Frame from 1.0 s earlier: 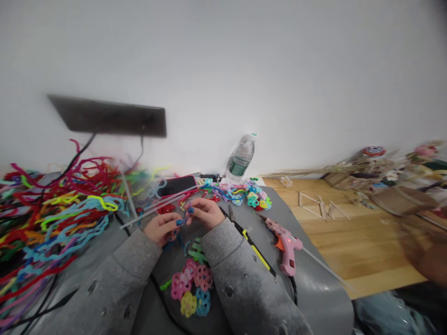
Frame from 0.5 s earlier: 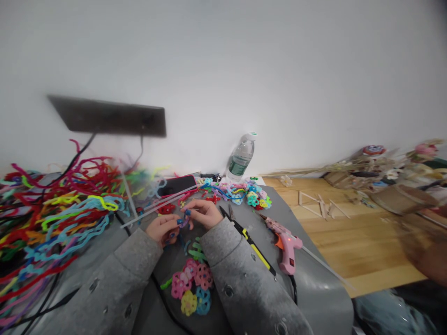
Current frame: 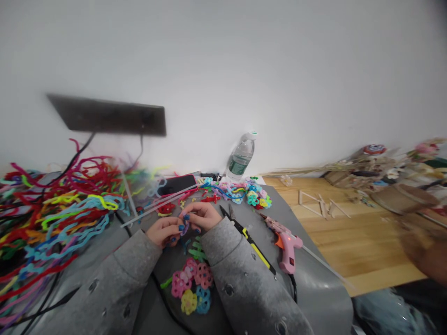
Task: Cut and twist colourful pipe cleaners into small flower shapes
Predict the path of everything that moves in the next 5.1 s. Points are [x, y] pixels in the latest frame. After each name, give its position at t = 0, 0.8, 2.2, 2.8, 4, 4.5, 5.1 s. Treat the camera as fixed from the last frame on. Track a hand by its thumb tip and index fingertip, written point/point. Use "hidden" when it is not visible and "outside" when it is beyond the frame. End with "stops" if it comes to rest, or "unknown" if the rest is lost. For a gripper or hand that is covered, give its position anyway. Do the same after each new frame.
light purple pipe cleaner: [184, 226] [186, 214] [186, 221] [186, 215] [184, 215] [183, 216] [187, 216]
left hand: [184, 228]/[180, 232] [183, 217]/[181, 215] [181, 217]/[180, 220] [185, 221]/[185, 214] [179, 215]/[178, 217] [181, 213]/[178, 222] [187, 220]/[184, 215]
right hand: [185, 217]/[181, 216] [192, 205]/[193, 205] [191, 213]/[190, 212] [191, 207]/[193, 202] [192, 209]/[191, 206] [184, 212]/[185, 209] [186, 209]/[191, 206]

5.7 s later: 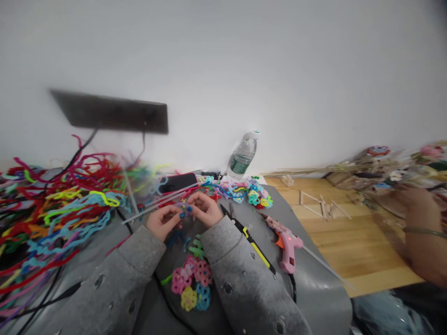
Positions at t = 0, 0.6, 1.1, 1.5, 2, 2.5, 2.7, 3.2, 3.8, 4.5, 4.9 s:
left hand: [185, 215]/[182, 215] [189, 216]/[184, 218] [191, 223]/[188, 222] [187, 214]/[182, 218] [191, 224]/[185, 226] [184, 214]/[183, 213] [181, 211]/[182, 211] [182, 213]/[182, 215] [181, 213]/[180, 214] [185, 219]/[180, 224] [184, 214]/[179, 220]
right hand: [187, 208]/[189, 204] [188, 205]/[191, 208] [188, 207]/[190, 210] [189, 205]/[191, 209] [186, 212]/[189, 214] [190, 207]/[192, 207] [188, 211]/[190, 209] [191, 210]/[189, 209] [189, 215]/[187, 210] [190, 207]/[191, 205] [186, 210]/[188, 206]

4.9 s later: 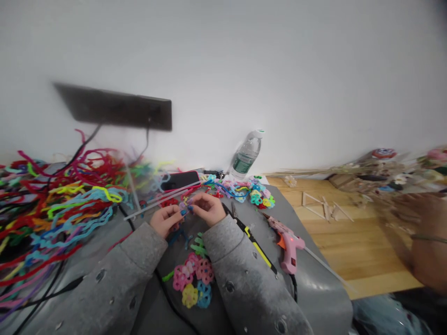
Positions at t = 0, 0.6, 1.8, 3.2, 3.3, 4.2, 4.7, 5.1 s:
left hand: [186, 212]/[180, 218] [187, 212]/[182, 220] [188, 211]/[184, 214] [188, 211]/[185, 210] [187, 209]/[184, 206] [188, 212]/[186, 221] [186, 212]/[189, 216] [184, 208]/[184, 212]

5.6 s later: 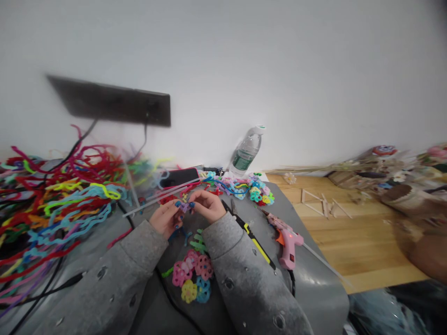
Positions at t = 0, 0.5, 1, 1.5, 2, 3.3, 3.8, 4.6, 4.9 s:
right hand: [191, 204]/[190, 202] [189, 206]/[188, 204] [187, 211]/[188, 207] [189, 207]/[187, 205] [186, 216]/[186, 209] [187, 212]/[188, 210] [188, 210]/[191, 209] stops

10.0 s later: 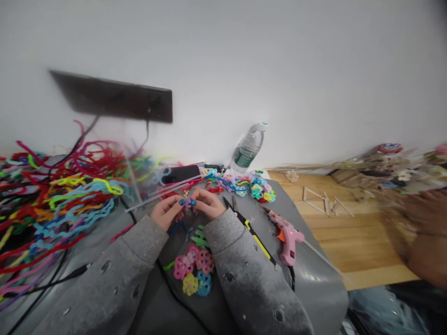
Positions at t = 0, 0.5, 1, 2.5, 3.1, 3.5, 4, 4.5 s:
black and yellow cutting pliers: [250, 227] [250, 227] [250, 227] [234, 232] [243, 229] [250, 229] [220, 221] [210, 222]
left hand: [186, 202]/[187, 206] [186, 201]/[184, 204] [186, 202]/[183, 206] [189, 203]/[185, 209] [188, 203]/[185, 208] [187, 202]/[185, 208] [181, 199]/[181, 202] [177, 198]/[179, 202]
right hand: [191, 203]/[193, 203] [188, 205]/[191, 203] [192, 200]/[194, 200] [225, 241]/[240, 216] [237, 234]/[246, 208] [236, 225]/[247, 198] [211, 220]/[218, 216] [204, 225]/[212, 216]

